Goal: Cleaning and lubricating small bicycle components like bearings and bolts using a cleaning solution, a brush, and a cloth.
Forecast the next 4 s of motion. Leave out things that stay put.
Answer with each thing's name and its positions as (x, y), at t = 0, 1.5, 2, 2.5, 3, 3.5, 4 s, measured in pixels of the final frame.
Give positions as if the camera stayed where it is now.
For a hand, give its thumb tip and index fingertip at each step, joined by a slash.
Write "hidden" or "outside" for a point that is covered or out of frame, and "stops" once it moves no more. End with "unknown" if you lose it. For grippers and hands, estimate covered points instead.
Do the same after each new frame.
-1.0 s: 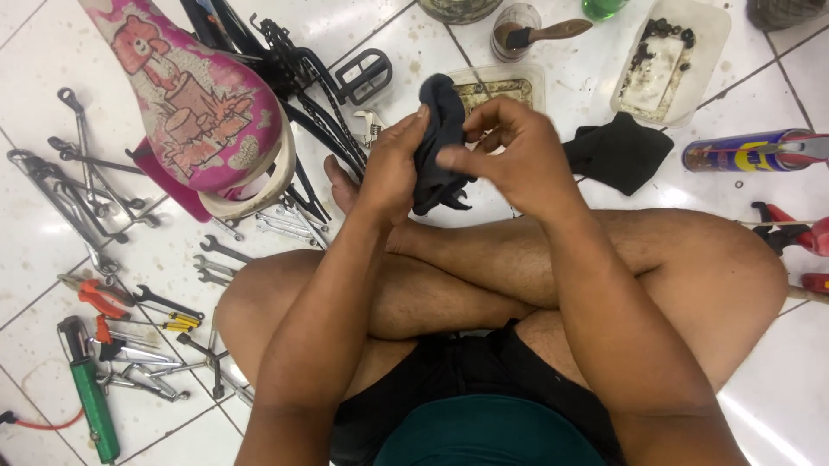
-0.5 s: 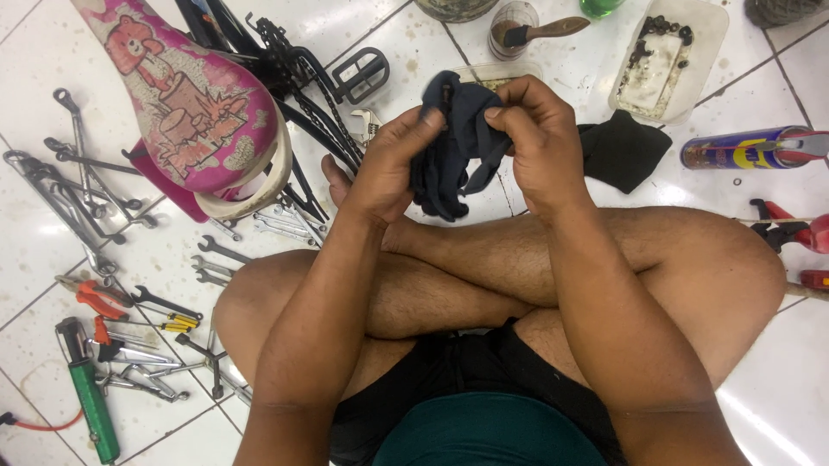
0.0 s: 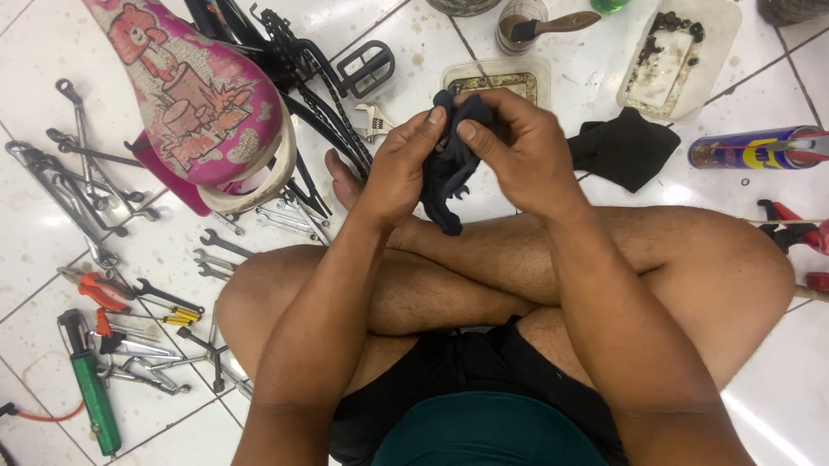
dark blue-gray cloth: (449, 155) (460, 144) (454, 183) (454, 134) (459, 140) (477, 153) (487, 156)
left hand: (437, 116)/(465, 124) (453, 131)/(456, 141) (434, 123)/(451, 144) (418, 102)/(444, 100) (432, 113)/(461, 113) (462, 127)/(477, 135) (466, 131)/(483, 135)
right hand: (460, 131)/(459, 107) (467, 120)/(466, 117) (454, 127)/(461, 122) (493, 98)/(483, 78) (500, 106)/(481, 94) (498, 107)/(482, 102) (503, 99)/(494, 111)

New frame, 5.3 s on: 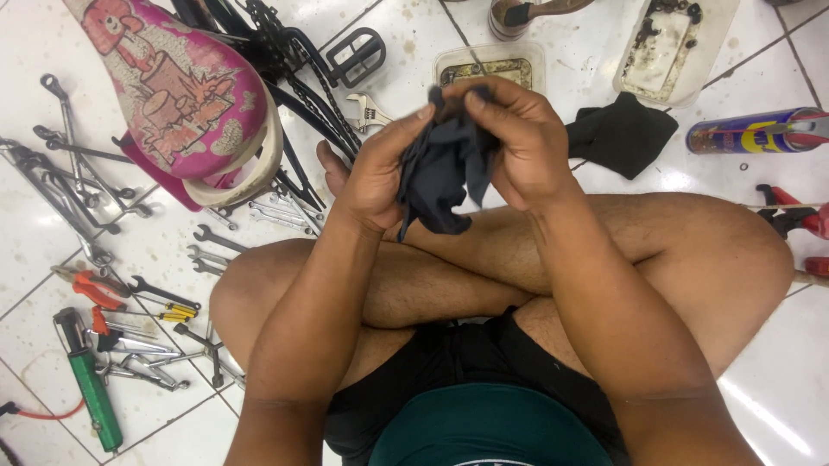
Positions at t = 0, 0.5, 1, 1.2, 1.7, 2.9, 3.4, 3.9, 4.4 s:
dark blue-gray cloth: (443, 162) (459, 140) (431, 126) (428, 132) (410, 132) (439, 170) stops
small metal bearing ring: hidden hidden (481, 93) (473, 96) (472, 97) (439, 107) (435, 124) (452, 101) (450, 108)
left hand: (420, 112)/(447, 123) (453, 117)/(448, 137) (401, 83)/(428, 97) (413, 94)/(434, 121) (388, 96)/(407, 98) (413, 89)/(427, 125) (408, 96)/(405, 128) (438, 95)/(449, 108) (439, 104)/(443, 99)
right hand: (471, 112)/(457, 85) (460, 97)/(456, 86) (474, 114)/(468, 85) (472, 118)/(452, 83) (483, 95)/(469, 83) (447, 115)/(444, 94) (455, 125)/(446, 116) (451, 111)/(449, 88) (452, 104)/(456, 81)

